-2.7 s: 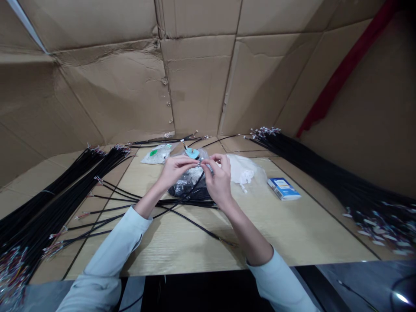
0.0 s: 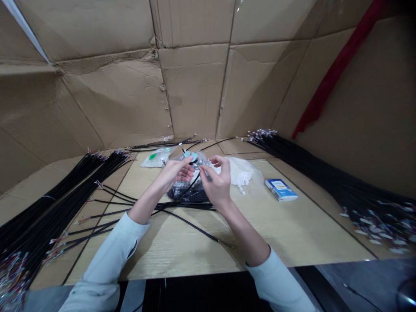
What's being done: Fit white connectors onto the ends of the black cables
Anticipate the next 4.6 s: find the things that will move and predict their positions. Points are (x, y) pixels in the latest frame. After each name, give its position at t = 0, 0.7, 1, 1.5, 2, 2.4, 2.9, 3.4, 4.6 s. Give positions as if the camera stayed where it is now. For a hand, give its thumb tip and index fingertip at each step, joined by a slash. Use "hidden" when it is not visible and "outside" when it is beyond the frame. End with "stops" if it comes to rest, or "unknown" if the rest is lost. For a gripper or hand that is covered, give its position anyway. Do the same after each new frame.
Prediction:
black cable with colored wire ends: (162, 209) (163, 213) (163, 211) (163, 212) (162, 210) (162, 211) (163, 211) (163, 212) (165, 225)
left hand: (194, 157)/(194, 171) (193, 172)/(195, 170) (195, 171)/(196, 170) (197, 171)/(197, 172) (196, 171)/(197, 171) (196, 171)/(197, 172) (197, 171)/(196, 173) (197, 170)/(200, 168) (197, 164)/(195, 170)

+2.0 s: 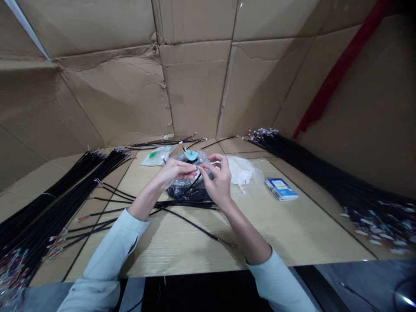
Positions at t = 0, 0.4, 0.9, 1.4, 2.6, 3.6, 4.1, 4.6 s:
black cable with colored wire ends: (162, 209) (162, 209) (163, 209) (163, 210) (165, 223) (164, 225) (165, 225) (168, 219)

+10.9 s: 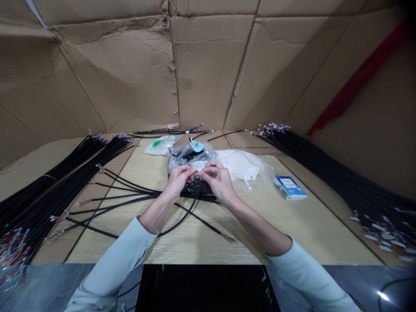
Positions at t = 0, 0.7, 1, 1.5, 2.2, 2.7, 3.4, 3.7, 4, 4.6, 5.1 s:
right hand: (198, 172)/(199, 174) (198, 173)/(198, 175) (198, 172)/(198, 174) (198, 171)/(198, 172) (204, 165)/(201, 165) (204, 163)/(199, 167) (203, 167)/(204, 169) (205, 170)/(204, 172) (206, 175)/(204, 174) (201, 170)/(197, 167) (201, 170)/(199, 170)

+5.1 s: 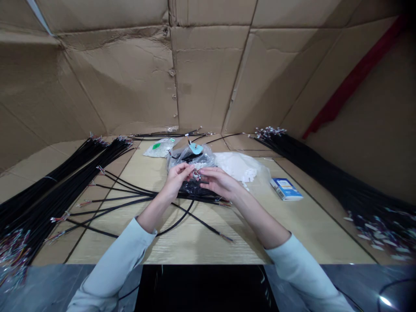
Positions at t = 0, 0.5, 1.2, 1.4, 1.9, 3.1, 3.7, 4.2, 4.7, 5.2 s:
right hand: (200, 172)/(198, 171) (198, 174)/(198, 174) (197, 171)/(198, 174) (196, 172)/(198, 174) (199, 170)/(198, 173) (200, 174)/(197, 172) (201, 172)/(197, 173) (196, 177)/(194, 179) stops

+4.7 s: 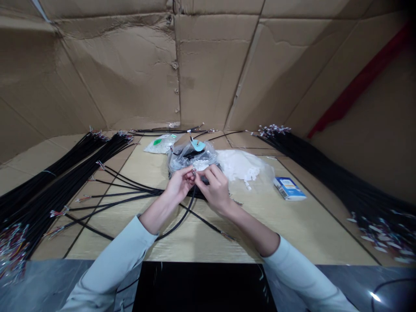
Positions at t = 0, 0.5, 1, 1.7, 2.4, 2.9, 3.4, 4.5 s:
right hand: (199, 174)/(197, 177) (199, 174)/(197, 178) (200, 174)/(198, 177) (200, 173)/(198, 176) (200, 172)/(197, 174) (201, 173)/(198, 174) (202, 172)/(199, 173) (207, 165)/(204, 166)

